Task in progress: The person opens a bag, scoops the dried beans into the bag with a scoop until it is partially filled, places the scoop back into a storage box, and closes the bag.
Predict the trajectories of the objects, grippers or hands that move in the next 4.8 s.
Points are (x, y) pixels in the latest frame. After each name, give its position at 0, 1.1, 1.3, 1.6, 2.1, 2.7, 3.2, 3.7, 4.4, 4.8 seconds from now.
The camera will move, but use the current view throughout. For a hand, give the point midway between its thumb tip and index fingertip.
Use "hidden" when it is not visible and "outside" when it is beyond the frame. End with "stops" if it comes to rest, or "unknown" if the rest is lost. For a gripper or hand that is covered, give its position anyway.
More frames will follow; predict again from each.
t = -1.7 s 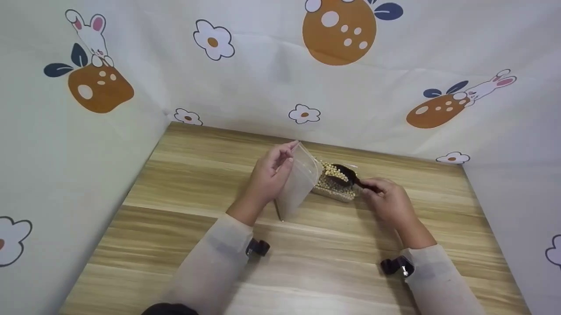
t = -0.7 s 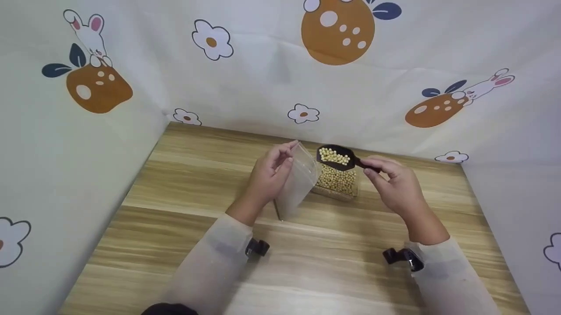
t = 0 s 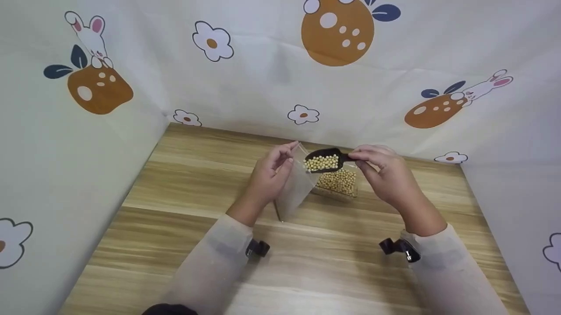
black plastic scoop: (329, 160) (328, 160) (330, 158) (348, 154) (353, 162) (352, 171) (357, 169) (353, 174) (346, 179) (346, 179)
right hand: (349, 162) (348, 158) (354, 160) (370, 160) (373, 167) (369, 172) (371, 167) (366, 170) (357, 180) (359, 181)

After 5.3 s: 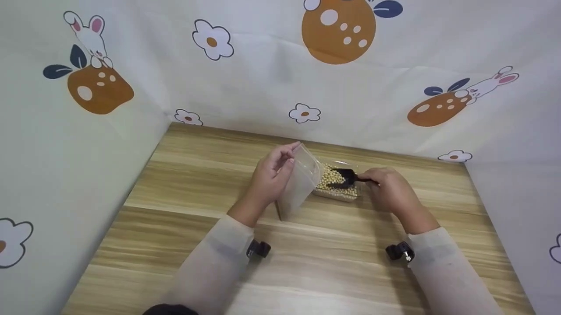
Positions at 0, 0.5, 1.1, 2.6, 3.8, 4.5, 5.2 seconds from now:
black plastic scoop: (346, 179) (345, 178) (349, 174) (337, 157) (324, 159) (334, 152) (355, 172)
right hand: (359, 182) (361, 184) (363, 184) (357, 165) (343, 155) (357, 153) (373, 173)

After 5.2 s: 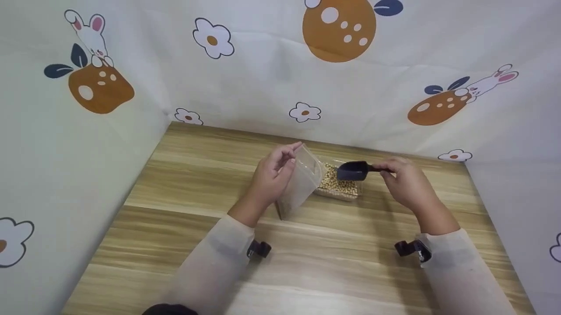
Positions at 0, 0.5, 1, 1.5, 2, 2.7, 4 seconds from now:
black plastic scoop: (355, 171) (360, 175) (356, 180) (352, 181) (348, 184) (346, 182) (350, 170)
right hand: (374, 171) (375, 170) (371, 174) (364, 180) (364, 184) (362, 185) (366, 181)

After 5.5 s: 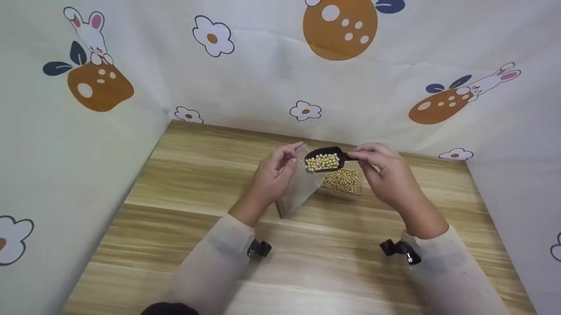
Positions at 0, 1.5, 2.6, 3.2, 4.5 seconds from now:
black plastic scoop: (329, 159) (348, 147) (343, 179) (344, 179) (351, 175)
right hand: (350, 160) (368, 151) (358, 181) (355, 180) (360, 175)

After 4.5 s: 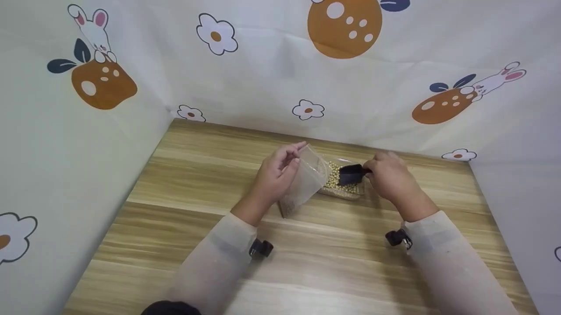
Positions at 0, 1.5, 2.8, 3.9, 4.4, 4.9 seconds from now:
black plastic scoop: (353, 174) (346, 177) (338, 180) (349, 167) (349, 157) (339, 155)
right hand: (363, 175) (355, 180) (345, 183) (357, 175) (360, 165) (352, 159)

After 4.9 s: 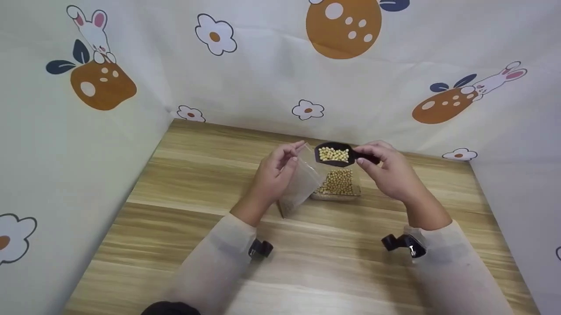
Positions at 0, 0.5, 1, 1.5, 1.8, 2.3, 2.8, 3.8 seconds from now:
black plastic scoop: (338, 155) (329, 155) (328, 152) (328, 150) (343, 145) (354, 165) (350, 178) (338, 184)
right hand: (352, 159) (343, 155) (342, 150) (345, 148) (360, 149) (367, 167) (360, 176) (349, 184)

